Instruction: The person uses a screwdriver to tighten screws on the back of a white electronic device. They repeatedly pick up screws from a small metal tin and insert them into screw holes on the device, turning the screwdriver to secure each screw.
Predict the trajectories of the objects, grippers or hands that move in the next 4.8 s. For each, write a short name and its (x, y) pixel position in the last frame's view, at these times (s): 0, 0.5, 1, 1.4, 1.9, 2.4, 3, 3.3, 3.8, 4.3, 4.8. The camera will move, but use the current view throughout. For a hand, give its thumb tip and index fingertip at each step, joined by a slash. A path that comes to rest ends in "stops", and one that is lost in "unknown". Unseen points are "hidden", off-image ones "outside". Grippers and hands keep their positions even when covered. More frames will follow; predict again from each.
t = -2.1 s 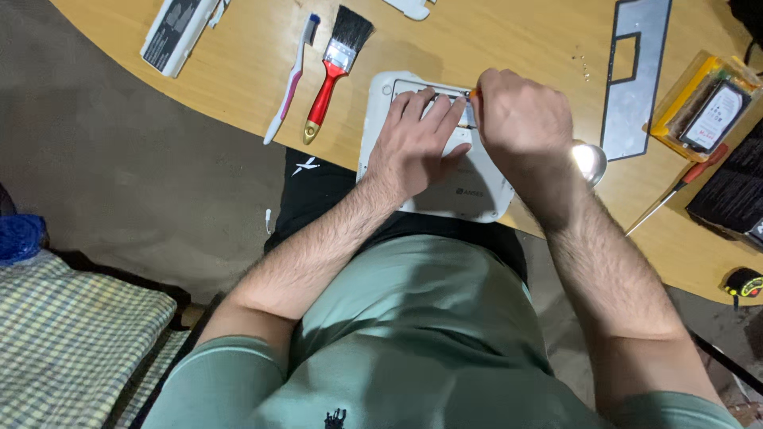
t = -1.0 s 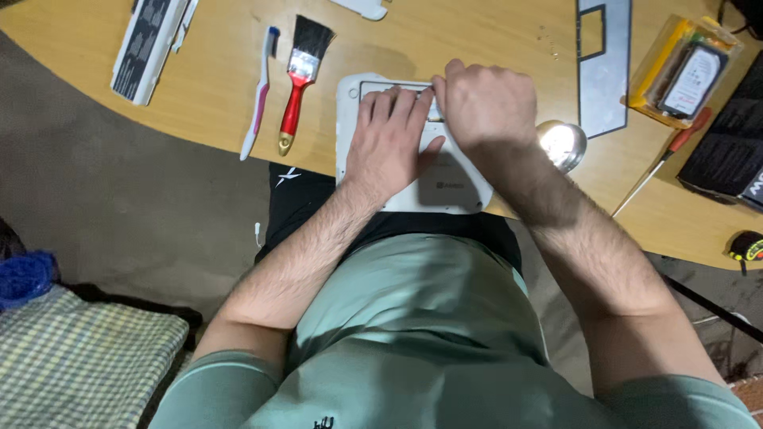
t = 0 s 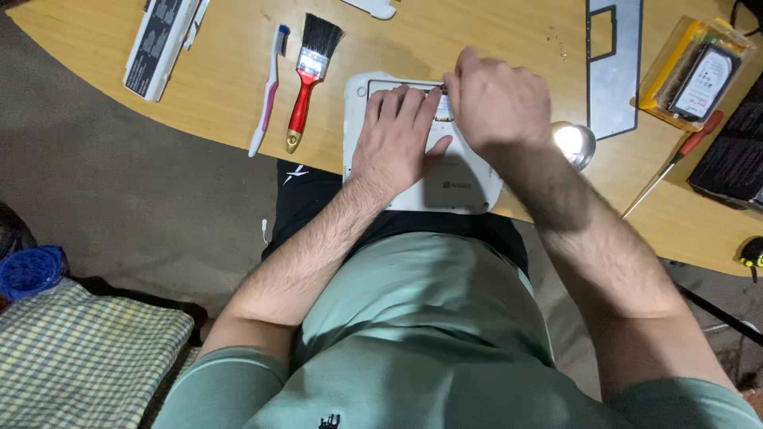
orange-handled screwdriver: (448, 87) (451, 86) (451, 88) (449, 87) hidden hidden (487, 138) (496, 195) (490, 187) (508, 202) (528, 206)
white netbook: (423, 143) (421, 143) (421, 144) (421, 142) (425, 144) (428, 146) (429, 145) (430, 146) (427, 145) (439, 145) (443, 144)
left hand: (448, 137)/(434, 92) (451, 134)/(433, 94) (448, 134)/(432, 93) (448, 136)/(434, 92) (450, 137)/(435, 93) (447, 131)/(434, 95) (450, 138)/(441, 93) (451, 136)/(442, 90) (445, 135)/(435, 94) (443, 157)/(439, 112) (459, 185)/(467, 146)
right hand: (453, 72)/(471, 79) (446, 86)/(469, 80) (463, 94)/(463, 77) (453, 83)/(464, 89) (456, 86)/(464, 88) (457, 92)/(454, 88) (484, 138)/(487, 131) (486, 193)/(490, 183) (487, 192)/(489, 179) (497, 202)/(500, 193) (533, 193)/(523, 201)

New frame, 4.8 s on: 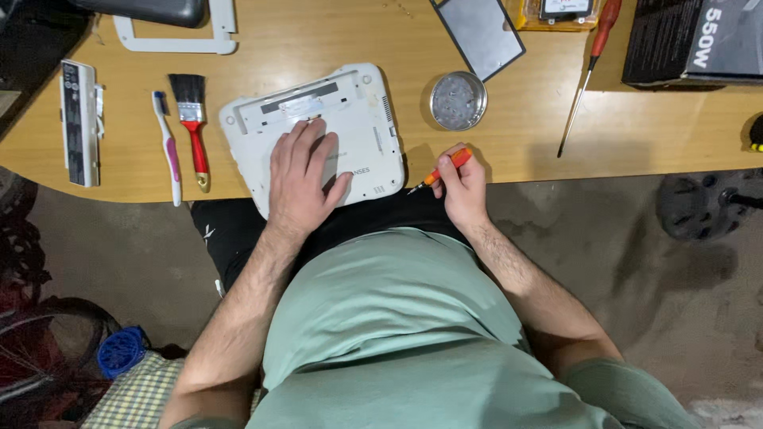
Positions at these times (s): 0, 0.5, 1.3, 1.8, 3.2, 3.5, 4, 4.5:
orange-handled screwdriver: (444, 169) (453, 173) (510, 120) (495, 115) (485, 114) (402, 122) (379, 126) (371, 133)
tiny screw: hidden hidden hidden hidden hidden (358, 129) (335, 138) (335, 143)
left hand: (351, 172)/(334, 135) (351, 171)/(324, 132) (352, 167)/(330, 133) (353, 166)/(331, 131) (347, 159)/(330, 138) (356, 146)/(342, 129) (336, 139)/(335, 134) (341, 142)/(334, 141)
right hand: (443, 155)/(438, 166) (450, 162)/(447, 170) (510, 112)/(511, 113) (492, 108)/(498, 108) (491, 109)/(485, 108) (409, 111)/(402, 114) (380, 117)/(378, 120) (350, 137)/(368, 129)

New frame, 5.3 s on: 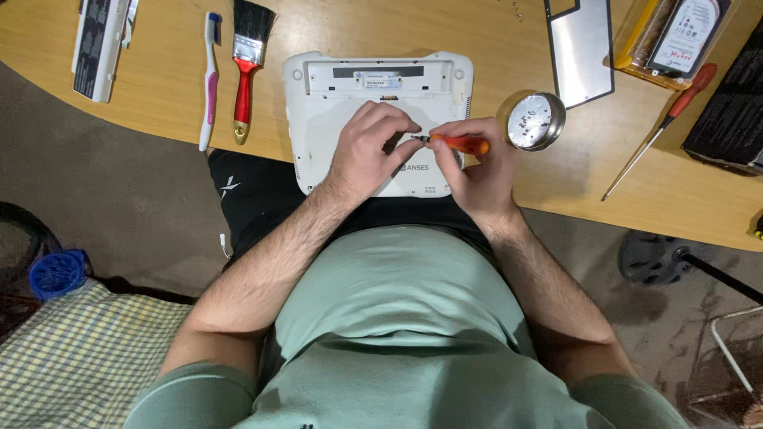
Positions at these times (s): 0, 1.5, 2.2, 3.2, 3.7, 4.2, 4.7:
orange-handled screwdriver: (457, 143) (432, 79) (430, 81) (413, 73) (406, 74) (406, 75) hidden
tiny screw: (414, 137) (392, 78) (393, 78) hidden hidden hidden hidden
left hand: (422, 137)/(415, 129) (400, 123)/(387, 86) (401, 125)/(387, 86) (401, 124)/(393, 84) stops
right hand: (433, 134)/(450, 133) (417, 76)/(432, 69) (415, 80)/(424, 72) (412, 81)/(407, 71) (418, 84)/(428, 59) (416, 70)/(427, 59) (418, 75)/(417, 73)

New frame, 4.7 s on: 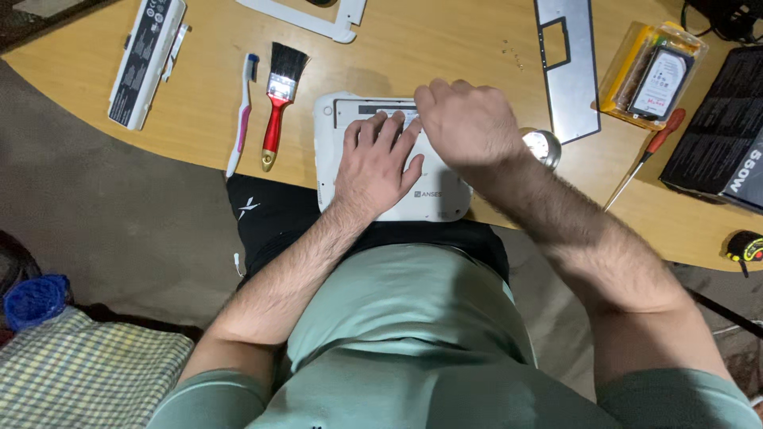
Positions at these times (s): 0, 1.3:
right hand: (436, 113)/(436, 111) (426, 101)/(449, 113)

